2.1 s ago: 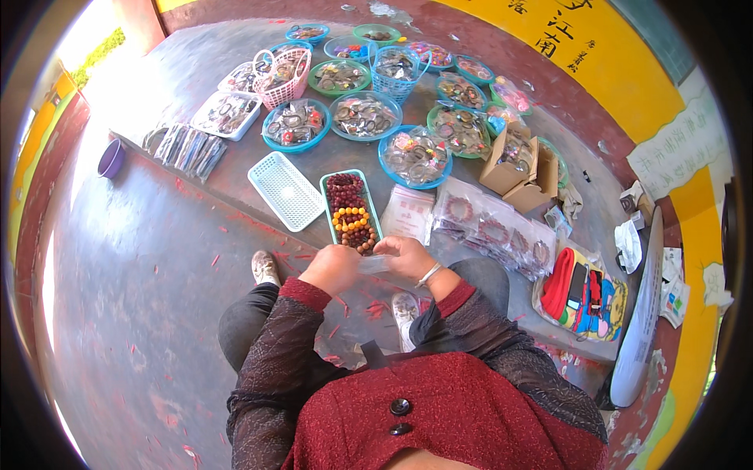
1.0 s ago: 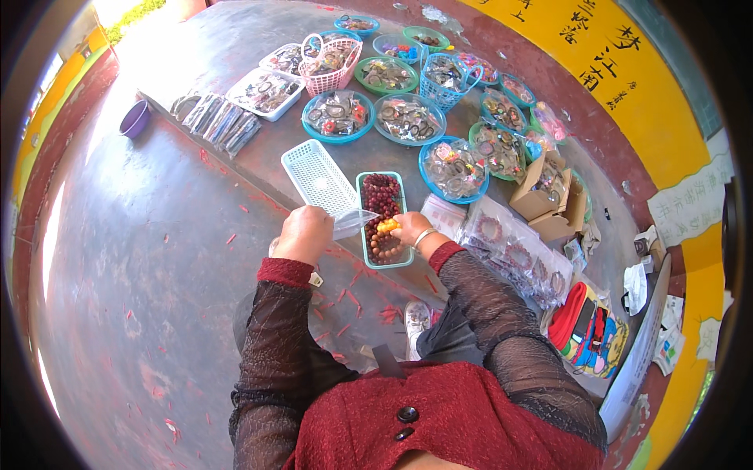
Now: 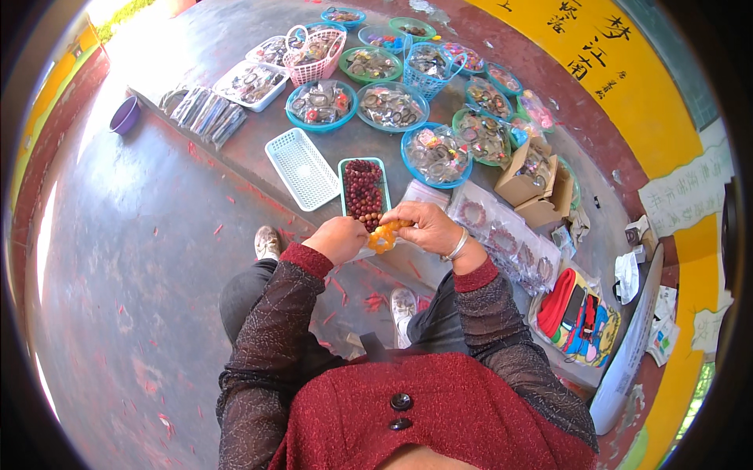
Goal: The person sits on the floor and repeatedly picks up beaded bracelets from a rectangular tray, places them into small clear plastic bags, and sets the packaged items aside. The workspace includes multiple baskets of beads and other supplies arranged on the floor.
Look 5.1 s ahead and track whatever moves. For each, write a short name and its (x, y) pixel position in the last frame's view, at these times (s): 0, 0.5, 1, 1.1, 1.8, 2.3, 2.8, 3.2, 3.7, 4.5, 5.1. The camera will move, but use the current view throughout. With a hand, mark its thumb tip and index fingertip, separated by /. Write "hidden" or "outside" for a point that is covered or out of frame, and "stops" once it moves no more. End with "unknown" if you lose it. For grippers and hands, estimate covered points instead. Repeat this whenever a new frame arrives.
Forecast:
yellow beaded bracelet: (385, 236) (385, 235) (375, 237) (375, 239) (366, 247) (382, 214) (384, 217) (387, 219) (438, 205) (523, 260) (524, 256)
small clear zip bag: (373, 244) (376, 245) (373, 241) (372, 241) (372, 230) (382, 181) (381, 191) (383, 208) (437, 202) (524, 254) (525, 251)
left hand: (361, 239)/(359, 240) (367, 235)/(364, 236) (367, 230)/(368, 229) (366, 228)/(368, 227) (352, 204)/(364, 211) (348, 189)/(372, 200) (368, 218)/(370, 211) (367, 210)/(373, 211) (369, 203)/(378, 209) (371, 215)/(376, 221) (376, 218)/(380, 223)
right hand: (398, 232)/(384, 221) (396, 237)/(382, 225) (383, 242)/(380, 229) (382, 242)/(379, 229) (399, 253)/(380, 222) (409, 208)/(398, 201) (399, 219)/(390, 208) (398, 207)/(388, 202) (445, 200)/(438, 190) (532, 254)/(529, 253) (533, 260)/(535, 258)

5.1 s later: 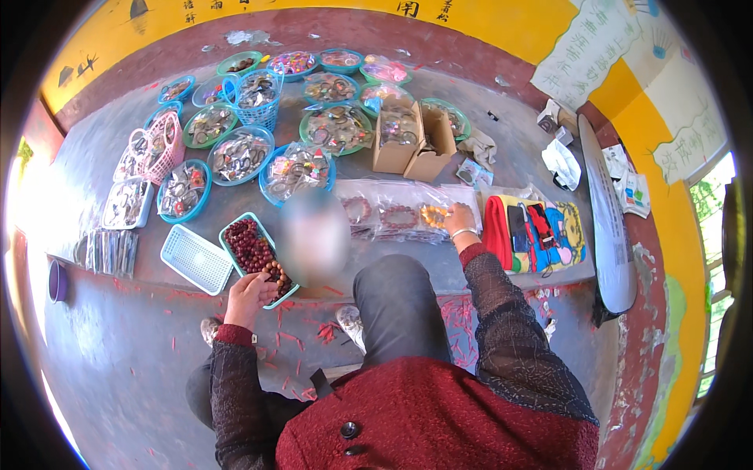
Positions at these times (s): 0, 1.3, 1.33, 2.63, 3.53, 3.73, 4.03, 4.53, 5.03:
left hand: (259, 275)/(268, 275) (153, 285)/(161, 280) (153, 285)/(161, 280) (256, 279)/(262, 273) (260, 289)/(252, 269) (265, 291)/(258, 272) (264, 295)/(267, 282) (265, 288)/(264, 287) (246, 285)/(249, 283)
right hand: (448, 214)/(451, 210) (324, 254)/(327, 254) (324, 253)/(327, 253) (281, 274)/(278, 254) (287, 284)/(293, 279) (284, 289)/(292, 282) (284, 291)/(286, 282) (275, 295)/(267, 288) (285, 315)/(281, 312)

